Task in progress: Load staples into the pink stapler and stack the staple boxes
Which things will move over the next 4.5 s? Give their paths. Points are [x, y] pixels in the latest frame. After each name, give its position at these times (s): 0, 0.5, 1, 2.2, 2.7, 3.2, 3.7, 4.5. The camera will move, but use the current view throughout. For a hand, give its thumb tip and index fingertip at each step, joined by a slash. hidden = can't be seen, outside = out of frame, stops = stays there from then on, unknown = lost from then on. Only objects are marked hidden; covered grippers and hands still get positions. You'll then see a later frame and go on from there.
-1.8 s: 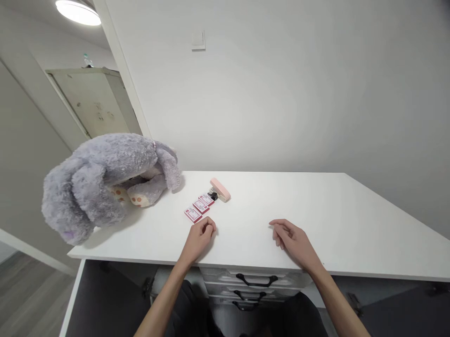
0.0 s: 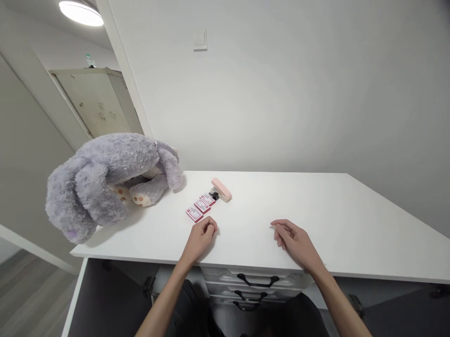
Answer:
right hand: [276, 223]/[272, 227] [275, 224]/[271, 227] [276, 224]/[271, 227] [276, 224]/[272, 227] [276, 224]/[271, 226] [276, 224]/[271, 226] [275, 224]/[271, 227] [231, 208]/[237, 198]

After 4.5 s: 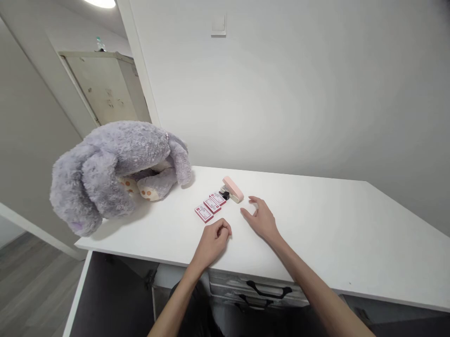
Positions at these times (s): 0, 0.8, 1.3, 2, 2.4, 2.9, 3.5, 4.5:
pink stapler: [233, 189] [245, 195] [256, 236] [261, 240] [254, 236] [257, 229] [273, 230] [268, 233]
left hand: [226, 232]/[229, 237] [226, 231]/[231, 236] [238, 234]/[240, 225] [253, 243]/[248, 246] [254, 242]/[248, 242] [257, 238]/[250, 236] [259, 242]/[254, 237] [222, 209]/[218, 201]
right hand: [244, 209]/[249, 198] [248, 200]/[251, 203] [268, 241]/[265, 234] [260, 244]/[259, 231] [251, 240]/[253, 230] [255, 233]/[256, 222] [279, 228]/[275, 214] [284, 239]/[286, 228]

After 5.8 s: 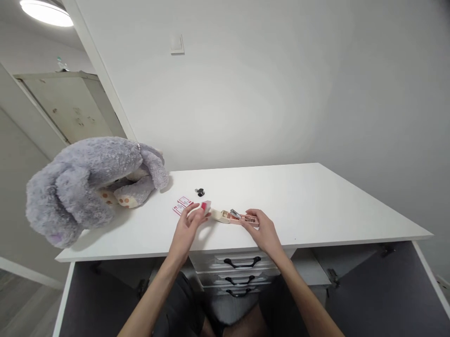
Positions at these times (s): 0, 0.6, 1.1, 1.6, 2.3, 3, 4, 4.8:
red and white staple box: [179, 209] [179, 209] [182, 208] [174, 205] [209, 220] [181, 214] [179, 216] [183, 219]
red and white staple box: [205, 207] [170, 213] hidden hidden [163, 208] stops
left hand: [203, 210]/[203, 205] [181, 215]/[168, 202] [189, 211]/[177, 196] [177, 199]/[172, 198] [206, 222]/[203, 208] [177, 212]/[179, 212] [172, 214]/[171, 207] [178, 217]/[181, 209]
right hand: [244, 220]/[246, 214] [244, 220]/[246, 214] [244, 220]/[246, 213] [244, 218]/[247, 212] [212, 221]/[207, 220] [189, 215]/[193, 215] [203, 211]/[203, 214] [194, 221]/[194, 221]

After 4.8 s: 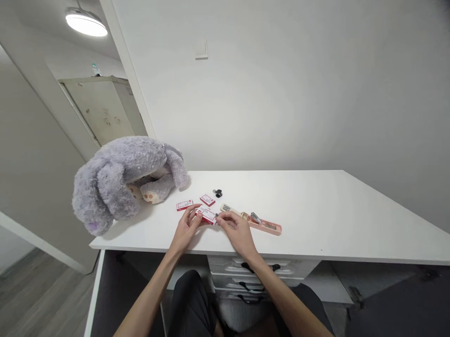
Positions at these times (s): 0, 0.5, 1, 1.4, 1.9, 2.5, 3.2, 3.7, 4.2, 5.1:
pink stapler: [251, 220] [251, 220] [251, 220] [249, 219] [247, 219] [242, 217] [242, 217] [242, 218] [242, 218] [238, 215]
red and white staple box: [207, 215] [204, 213] [198, 211] stops
left hand: [201, 213]/[202, 206] [200, 210]/[196, 205] [196, 206]/[192, 201] [221, 219]/[224, 204] [228, 224]/[235, 213] [228, 224]/[235, 215] [227, 224]/[234, 215] [227, 224]/[234, 215] [227, 224]/[234, 215] [231, 227]/[231, 208]
right hand: [218, 218]/[217, 219] [231, 225]/[232, 225] [236, 228]/[235, 225] [266, 215]/[262, 210] [258, 212]/[255, 212] [253, 212]/[252, 213] [254, 214]/[252, 213] [254, 214]/[252, 215] [251, 217]/[252, 213] [240, 212]/[239, 205]

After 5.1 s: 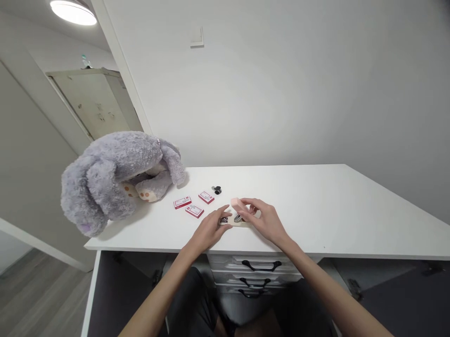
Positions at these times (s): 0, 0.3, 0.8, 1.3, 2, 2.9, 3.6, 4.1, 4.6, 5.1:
pink stapler: [238, 213] [234, 214] [239, 216] [260, 207] stops
red and white staple box: [194, 211] [194, 211] [194, 211] [190, 210] hidden [231, 216] [250, 205] [251, 210] stops
red and white staple box: [206, 197] [206, 197] [206, 197] [206, 197] [215, 202] [249, 218] stops
red and white staple box: [182, 202] [182, 202] [182, 202] [182, 202] [182, 202] [182, 202] [182, 202] [183, 199] [211, 211] [212, 210]
left hand: [230, 225]/[230, 206] [231, 226]/[227, 207] [228, 225]/[225, 206] [218, 213]/[215, 200] [217, 218]/[218, 205] [233, 231]/[228, 204] [251, 222]/[249, 194] [190, 207]/[188, 196] [214, 220]/[215, 212] [214, 217]/[207, 200]
right hand: [240, 210]/[239, 203] [234, 214]/[232, 208] [241, 219]/[238, 207] [261, 220]/[262, 200] [260, 223]/[264, 204] [261, 226]/[261, 208] [278, 208]/[273, 205] stops

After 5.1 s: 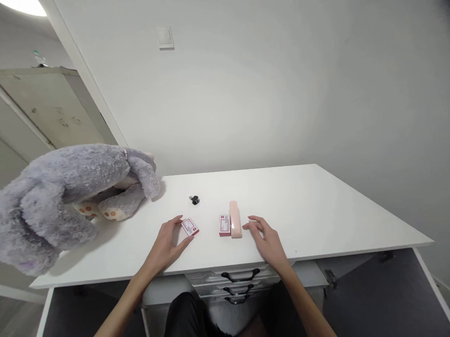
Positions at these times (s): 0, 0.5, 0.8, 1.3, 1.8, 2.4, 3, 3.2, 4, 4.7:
red and white staple box: [189, 227] [185, 222] [185, 222] [191, 224] [224, 221] stops
black binder clip: [195, 199] [195, 199] [195, 199] [195, 199] [195, 199] [195, 200] [225, 209] stops
left hand: [190, 235]/[182, 217] [184, 230]/[176, 216] [183, 230]/[177, 217] [190, 233]/[180, 214] [222, 232]/[219, 205] [191, 211]/[196, 195] [211, 219]/[224, 200] [212, 216]/[223, 200] [186, 212]/[187, 203] [183, 213]/[186, 204]
right hand: [251, 222]/[248, 219] [250, 225]/[247, 224] [250, 226]/[247, 224] [249, 227]/[246, 226] [250, 227]/[246, 226] [250, 227]/[246, 225] [250, 226]/[246, 225] [250, 226]/[246, 225] [195, 251]/[185, 241] [194, 218]/[202, 207]

